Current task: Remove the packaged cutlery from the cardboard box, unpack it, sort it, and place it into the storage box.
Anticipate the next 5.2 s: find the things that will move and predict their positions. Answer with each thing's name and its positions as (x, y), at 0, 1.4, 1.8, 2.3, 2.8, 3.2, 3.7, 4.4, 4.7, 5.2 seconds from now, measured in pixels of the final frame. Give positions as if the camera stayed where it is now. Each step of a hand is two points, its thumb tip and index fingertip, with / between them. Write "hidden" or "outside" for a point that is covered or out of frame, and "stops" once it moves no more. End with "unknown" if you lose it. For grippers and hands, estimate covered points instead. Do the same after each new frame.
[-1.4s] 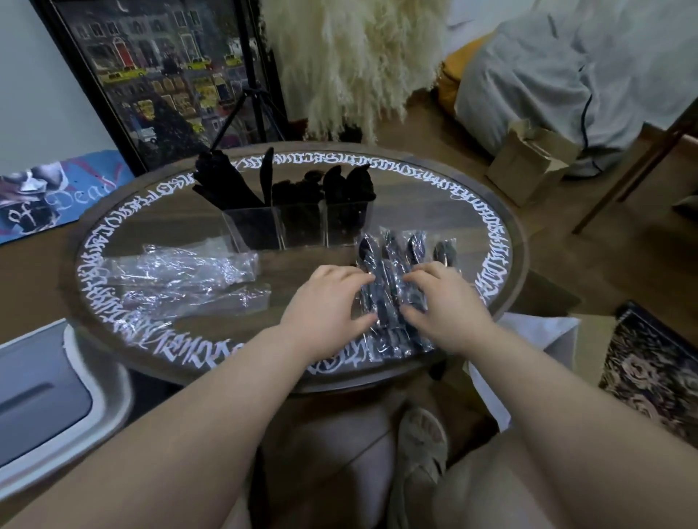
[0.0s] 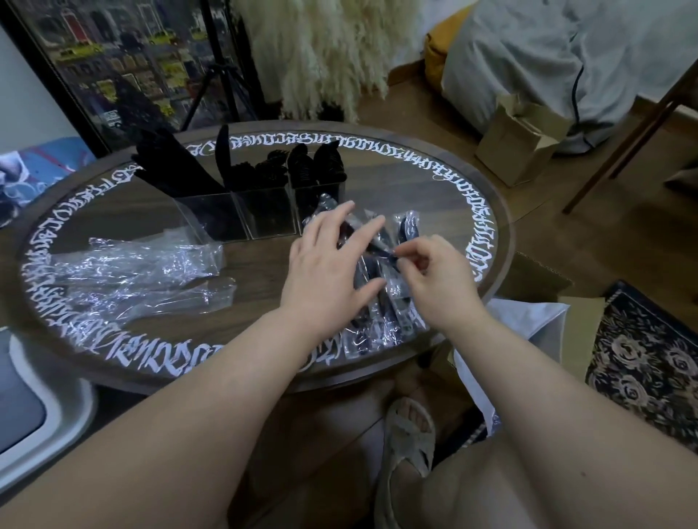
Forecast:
clear plastic cutlery packet wrapper: (365, 238) (219, 302) (218, 302) (219, 316) (206, 332) (219, 313) (215, 304) (204, 301) (217, 298) (204, 298)
left hand: (383, 278)/(376, 216) (217, 309)/(210, 300) (226, 304)/(224, 282) (226, 295)/(232, 294) (221, 294)/(235, 289) (217, 290)/(239, 283) (226, 296)/(228, 290) (218, 298)/(220, 276) (216, 297)/(226, 271) (215, 289)/(223, 269)
right hand: (401, 257)/(391, 251) (255, 309)/(242, 249) (253, 280)/(260, 305) (234, 298)/(227, 303) (221, 288)/(229, 283) (234, 282)/(233, 286) (236, 276)/(234, 289) (235, 276)/(215, 275) (259, 272)/(246, 273) (243, 288)/(229, 291)

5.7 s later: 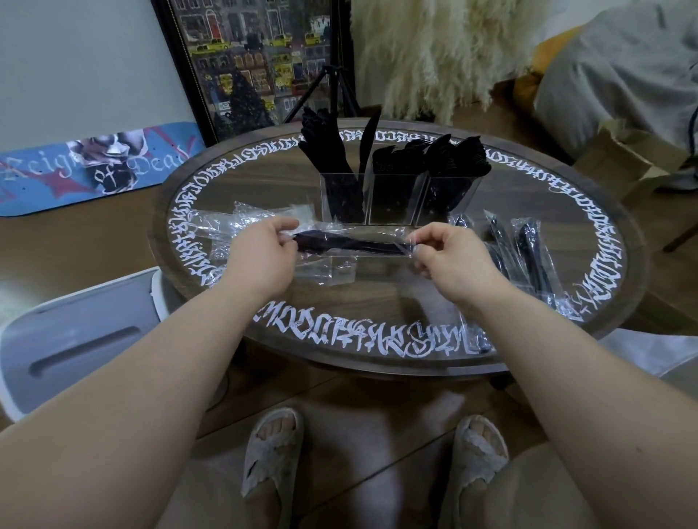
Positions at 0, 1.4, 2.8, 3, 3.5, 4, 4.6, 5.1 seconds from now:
clear plastic cutlery packet wrapper: (338, 241) (309, 238) (276, 236) (276, 236) hidden hidden hidden hidden
black plastic knife: (354, 244) (404, 234) (384, 270) (384, 273) (358, 214) (349, 101) (355, 146) hidden
black plastic fork: hidden (404, 234) (385, 273) (388, 273) (424, 239) (424, 174) (415, 184) (397, 157)
black plastic spoon: hidden (404, 234) (390, 274) (395, 274) (428, 237) (448, 171) (429, 180) (442, 174)
left hand: (285, 237)/(295, 217) (285, 244)/(283, 210) (390, 243)/(397, 230) (386, 247)/(403, 224) (349, 179)/(356, 193) (338, 58)/(343, 45) (349, 118)/(350, 101) (401, 102)/(412, 87)
right hand: (418, 247)/(404, 243) (462, 240)/(444, 231) (386, 236)/(375, 224) (393, 236)/(390, 231) (451, 200)/(447, 190) (465, 137)/(461, 128) (437, 147)/(426, 142) (457, 133)/(446, 115)

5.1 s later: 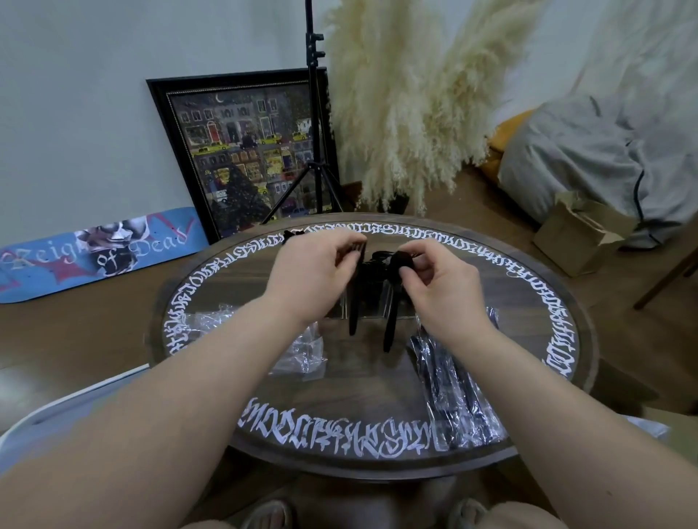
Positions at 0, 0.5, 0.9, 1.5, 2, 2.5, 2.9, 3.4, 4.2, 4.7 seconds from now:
black plastic fork: (356, 289) (357, 234) (374, 266) hidden hidden hidden hidden hidden hidden hidden
black plastic spoon: (394, 300) (421, 283) (428, 287) (463, 206) (435, 229) (439, 228) (451, 215) (419, 251) (419, 255) (422, 261)
left hand: (356, 249)/(364, 235) (360, 201)/(364, 188) (368, 252)/(370, 243) (413, 267)/(405, 232) (427, 283)/(412, 241) (424, 279)/(407, 242) (425, 278)/(410, 239) (423, 279)/(407, 239) (422, 278)/(411, 236) (423, 279)/(405, 241)
right hand: (403, 267)/(393, 255) (441, 252)/(430, 247) (448, 259)/(440, 255) (495, 186)/(488, 185) (457, 214)/(450, 210) (466, 210)/(459, 209) (480, 192)/(473, 188) (433, 241)/(410, 237) (432, 246)/(414, 243) (440, 247)/(420, 238)

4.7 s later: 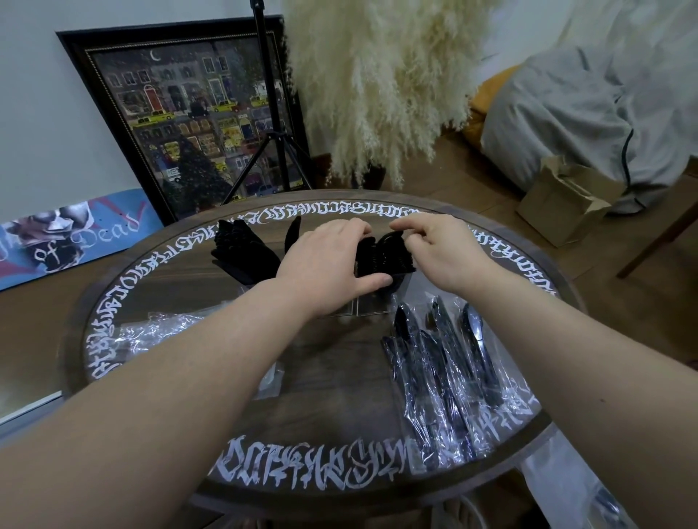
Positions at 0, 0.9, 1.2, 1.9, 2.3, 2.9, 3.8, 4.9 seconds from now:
clear plastic cutlery packet wrapper: (481, 347) (481, 347) (492, 348) (421, 372) (312, 410) (285, 404) (275, 394) (284, 387)
left hand: (392, 273)/(370, 226) (453, 396)/(459, 355) (454, 400)/(460, 359) (408, 366)/(418, 340) (292, 401)/(282, 414) (277, 390)/(266, 401) (271, 387)/(256, 418) (271, 386)/(261, 402)
right hand: (412, 232)/(389, 221) (485, 377)/(511, 384) (488, 373)/(510, 385) (439, 376)/(433, 363) (334, 397)/(326, 407) (296, 388)/(298, 381) (296, 397)/(297, 393) (314, 373)/(301, 359)

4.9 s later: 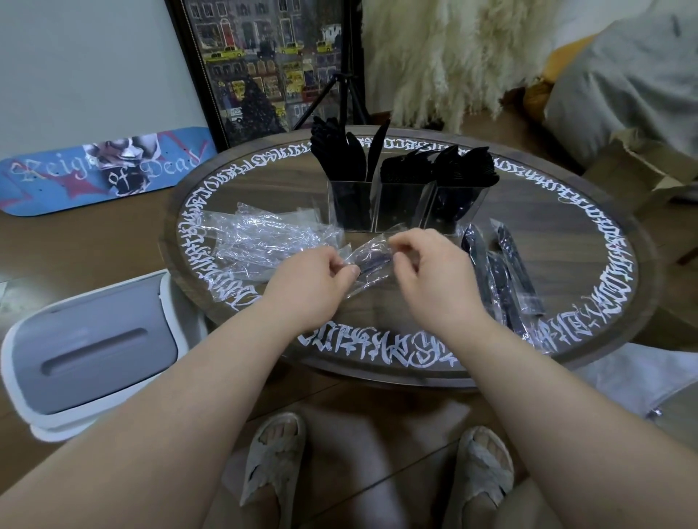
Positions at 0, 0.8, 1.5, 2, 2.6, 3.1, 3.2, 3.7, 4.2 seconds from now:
clear plastic cutlery packet wrapper: (369, 263) (370, 272) (347, 262) (307, 251) (346, 263) stops
black plastic knife: hidden hidden (361, 260) (389, 252) (444, 227) (390, 264) (389, 268) (383, 273) (383, 272)
black plastic fork: hidden hidden hidden (389, 252) (444, 227) (390, 264) (389, 268) (392, 279) (394, 279)
black plastic spoon: hidden hidden hidden (389, 252) (444, 227) (390, 264) (389, 268) (409, 280) (423, 283)
left hand: (356, 261)/(343, 277) (359, 278)/(366, 263) (301, 246)/(304, 238) (285, 243)/(282, 213) (352, 280)/(347, 259) (391, 230)/(374, 217) (394, 233)/(379, 229) (400, 243)/(407, 236) (380, 240)/(404, 228)
right hand: (398, 251)/(385, 241) (392, 266)/(383, 265) (411, 258)/(407, 253) (433, 242)/(433, 243) (494, 226)/(497, 227) (416, 298)/(408, 277) (408, 302)/(395, 264) (406, 244)/(396, 227) (423, 241)/(415, 235)

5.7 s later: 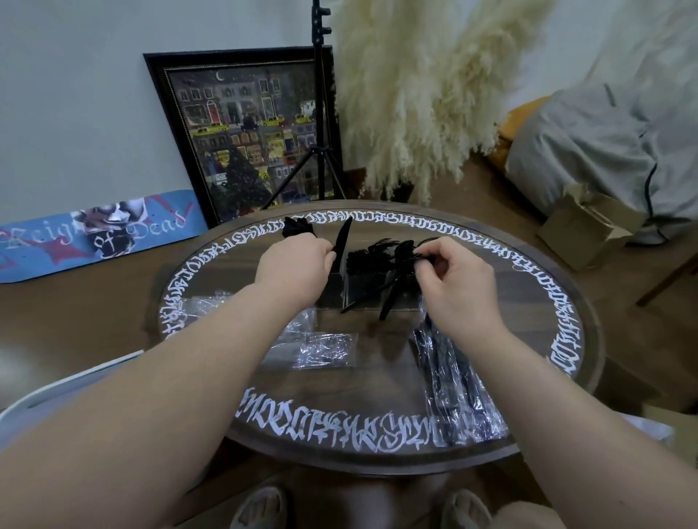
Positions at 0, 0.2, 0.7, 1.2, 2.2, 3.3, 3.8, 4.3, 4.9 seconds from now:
black plastic fork: (376, 286) (370, 295) (356, 286) (357, 226) hidden hidden hidden hidden hidden
black plastic spoon: (396, 286) (389, 289) (372, 280) (416, 263) (462, 211) (433, 255) hidden hidden hidden
wrapped black cutlery packet: hidden hidden hidden hidden (444, 350) (444, 350) (444, 350) (436, 348) (404, 359)
wrapped black cutlery packet: (474, 342) (474, 342) (474, 342) (474, 342) (474, 342) (474, 342) (474, 342) (497, 330) (469, 371)
left hand: (330, 246)/(318, 268) (337, 254)/(329, 251) (366, 231)/(374, 219) (360, 193)/(365, 186) (422, 266)/(412, 231) (418, 272)/(415, 237) (457, 383)/(427, 347) (424, 363)/(416, 367) (392, 375)/(384, 361)
right hand: (419, 258)/(409, 256) (411, 261)/(399, 258) (402, 252)/(396, 247) (447, 235)/(436, 225) (494, 182)/(484, 179) (474, 250)/(462, 229) (472, 361)/(502, 339) (503, 359)/(510, 362) (443, 379)/(462, 373)

